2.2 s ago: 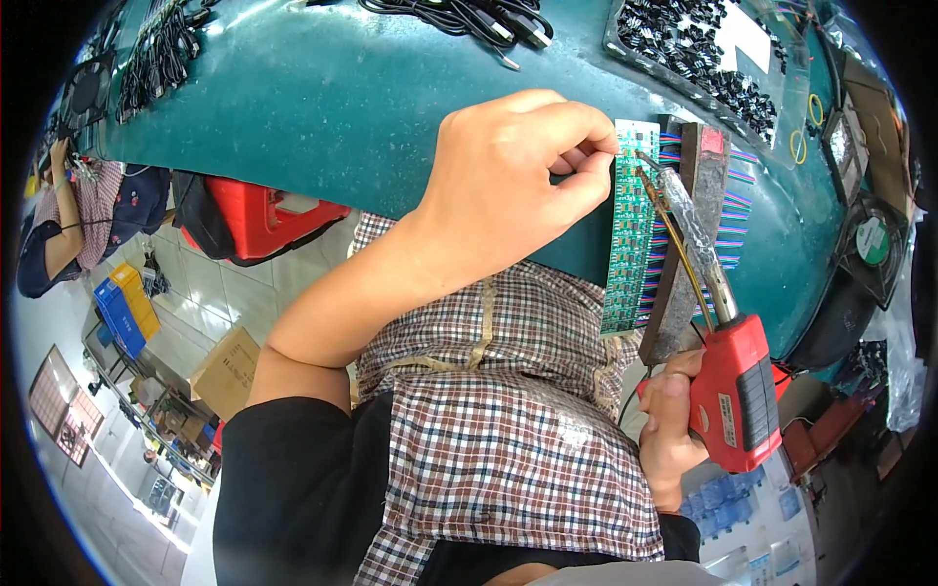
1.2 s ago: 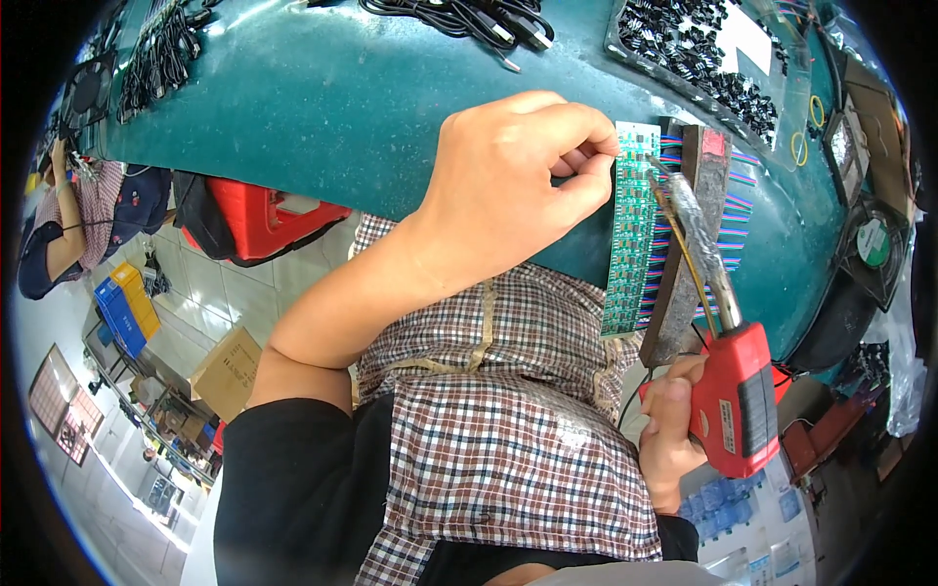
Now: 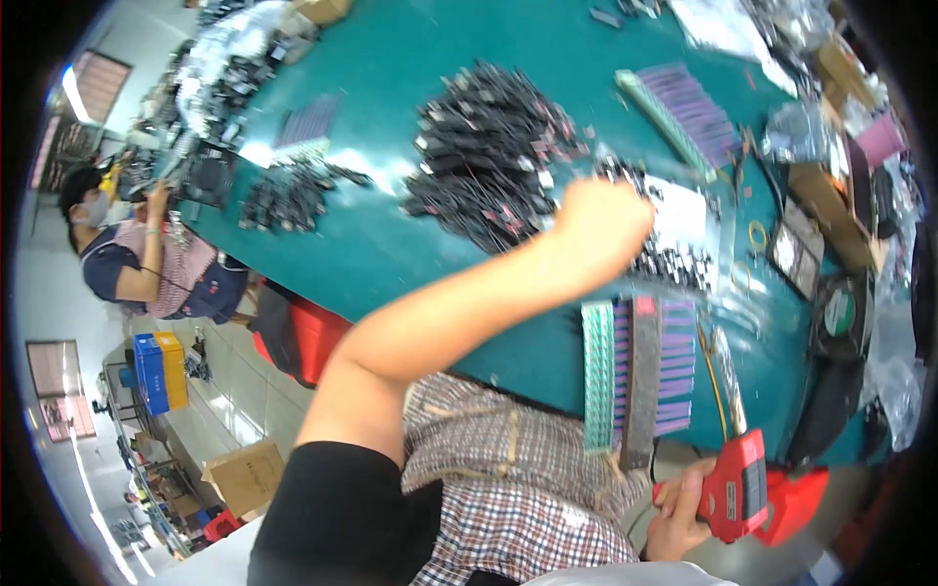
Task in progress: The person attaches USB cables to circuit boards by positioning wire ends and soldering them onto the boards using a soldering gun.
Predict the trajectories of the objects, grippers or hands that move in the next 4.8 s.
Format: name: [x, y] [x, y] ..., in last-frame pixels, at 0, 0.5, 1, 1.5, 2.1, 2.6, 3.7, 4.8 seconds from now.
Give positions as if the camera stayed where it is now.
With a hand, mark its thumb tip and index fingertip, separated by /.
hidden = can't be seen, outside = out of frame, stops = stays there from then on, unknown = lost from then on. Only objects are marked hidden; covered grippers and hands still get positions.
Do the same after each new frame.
red soldering gun: [733, 476] [721, 463] [712, 477] [705, 475] [699, 467] [705, 474] [714, 483] [731, 491]
left hand: [630, 232]/[625, 224] [621, 259]/[617, 249] [577, 331]/[579, 322] [587, 339]/[587, 332] [584, 340]/[588, 329] [584, 338]/[588, 327] [585, 338]/[590, 329] [636, 217]/[624, 205]
right hand: [693, 474]/[699, 467] [678, 466]/[675, 473] [656, 482]/[666, 475] [651, 486]/[663, 474] [646, 478]/[658, 470] [645, 483]/[656, 482] [658, 489]/[674, 460] [682, 487]/[678, 491]

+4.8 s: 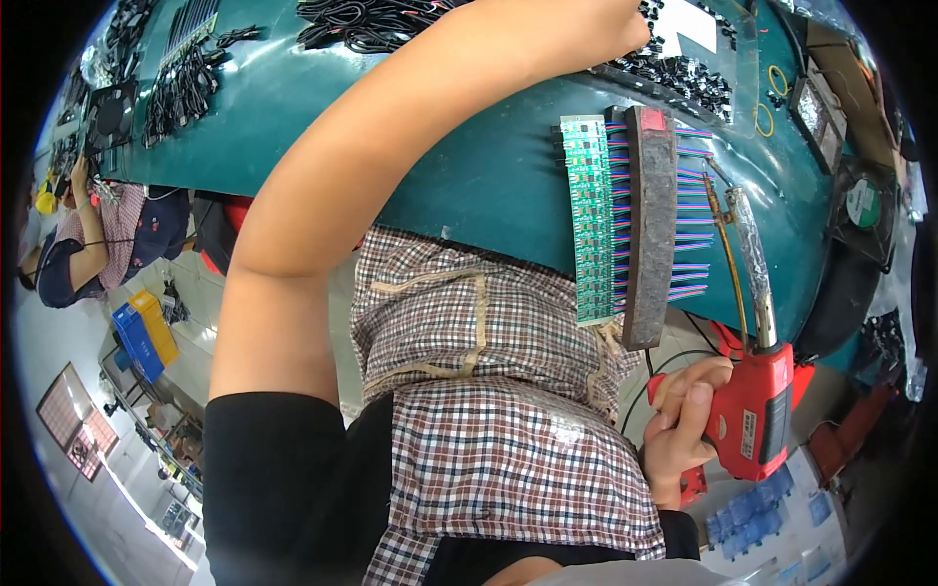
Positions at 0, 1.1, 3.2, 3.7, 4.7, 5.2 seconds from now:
red soldering gun: [753, 397] [716, 385] [722, 378] [859, 354] [815, 371] [800, 383]
small black electronic component: hidden [573, 178] hidden [564, 183] [560, 159] [560, 159]
left hand: [613, 15]/[594, 2] [559, 183]/[561, 169] unknown
right hand: [695, 382]/[689, 385] [642, 389]/[655, 366] [656, 375]/[666, 370] [824, 311]/[833, 303] [777, 349]/[790, 330] [756, 366]/[774, 345]

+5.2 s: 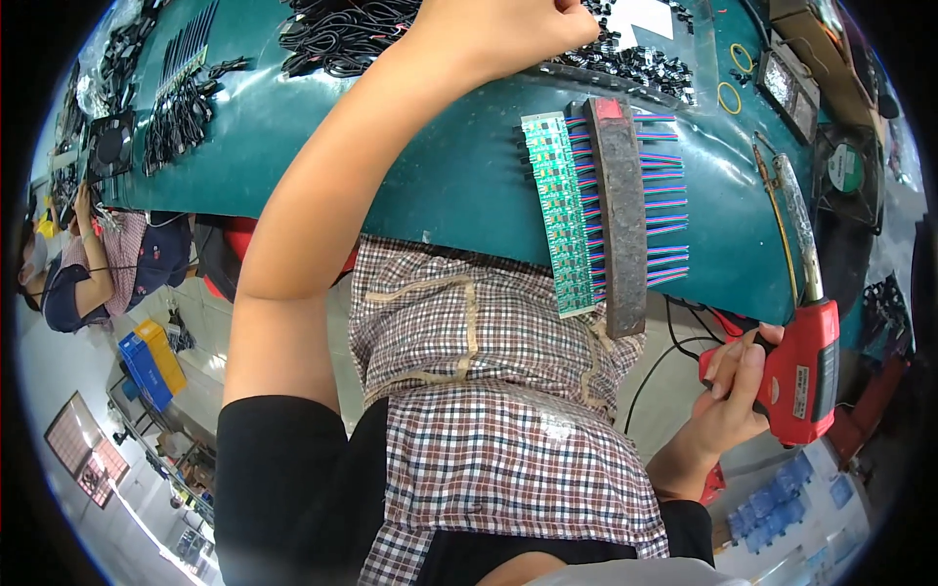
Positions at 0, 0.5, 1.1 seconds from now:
red soldering gun: [799, 357] [766, 364] [721, 381]
small black electronic component: hidden [495, 109] [539, 184]
left hand: [576, 12]/[554, 7] [488, 114]/[490, 96] [521, 190]/[523, 174]
right hand: [751, 346]/[767, 322] [715, 361]/[727, 333] [656, 384]/[673, 356]

